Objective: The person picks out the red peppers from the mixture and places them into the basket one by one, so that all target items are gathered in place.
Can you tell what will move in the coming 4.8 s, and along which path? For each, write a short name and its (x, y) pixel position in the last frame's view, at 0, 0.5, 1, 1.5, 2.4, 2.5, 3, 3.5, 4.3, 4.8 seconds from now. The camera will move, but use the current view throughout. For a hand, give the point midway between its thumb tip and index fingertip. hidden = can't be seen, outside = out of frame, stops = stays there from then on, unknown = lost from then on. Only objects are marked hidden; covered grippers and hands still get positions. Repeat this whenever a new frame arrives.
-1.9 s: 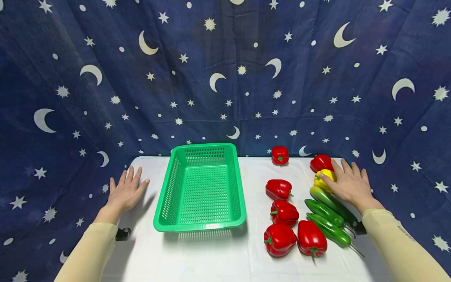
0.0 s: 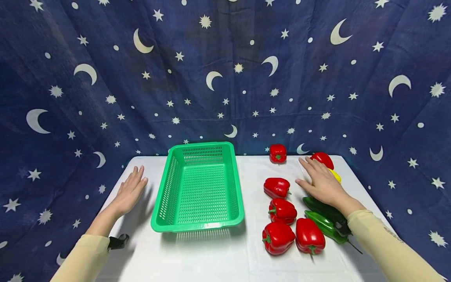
left hand: (143, 173) (148, 175) (156, 180) (160, 190) (160, 193) stops
right hand: (300, 171) (295, 174) (290, 177) (288, 183) (285, 185) (285, 185) (283, 187) (282, 181) stops

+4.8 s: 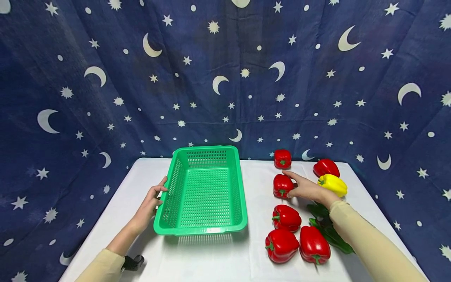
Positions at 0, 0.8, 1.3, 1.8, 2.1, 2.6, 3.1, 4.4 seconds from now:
red bell pepper: (283, 186) (283, 186) (283, 185) (279, 170) (265, 159) (233, 154) (204, 154) (192, 170)
right hand: (287, 184) (287, 184) (286, 183) (281, 168) (266, 158) (235, 152) (204, 152) (193, 168)

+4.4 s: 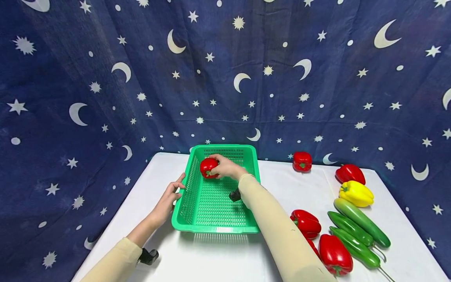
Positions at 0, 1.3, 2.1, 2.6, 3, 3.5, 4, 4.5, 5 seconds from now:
right hand: (210, 166) (208, 167) (210, 164) (217, 159) (225, 159) (248, 157) (271, 157) (284, 163) (299, 164)

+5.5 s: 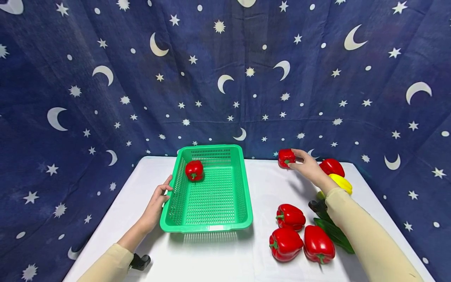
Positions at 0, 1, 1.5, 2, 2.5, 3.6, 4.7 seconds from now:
red bell pepper: (286, 159) (286, 158) (286, 159) (286, 159) (286, 159) (271, 175) (268, 175)
right hand: (294, 157) (296, 157) (293, 155) (293, 156) (292, 156) (274, 172) (272, 173)

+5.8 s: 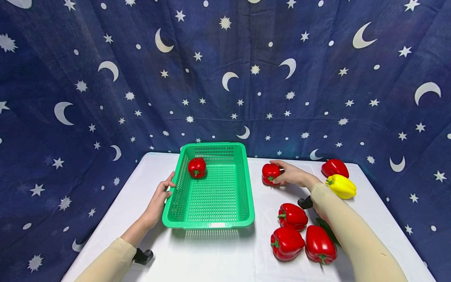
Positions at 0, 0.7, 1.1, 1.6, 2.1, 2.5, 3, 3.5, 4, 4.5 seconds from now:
red bell pepper: (271, 174) (272, 174) (272, 174) (272, 174) (272, 174) (274, 168) (270, 157) (253, 153) (236, 151) (222, 148)
right hand: (274, 172) (273, 173) (274, 173) (273, 172) (273, 172) (276, 165) (273, 156) (255, 151) (238, 148) (224, 144)

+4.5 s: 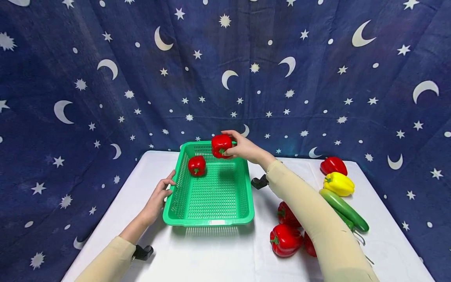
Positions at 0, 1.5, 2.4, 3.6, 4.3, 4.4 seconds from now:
red bell pepper: (222, 146) (214, 158) (216, 165) stops
right hand: (224, 143) (216, 155) (218, 162) stops

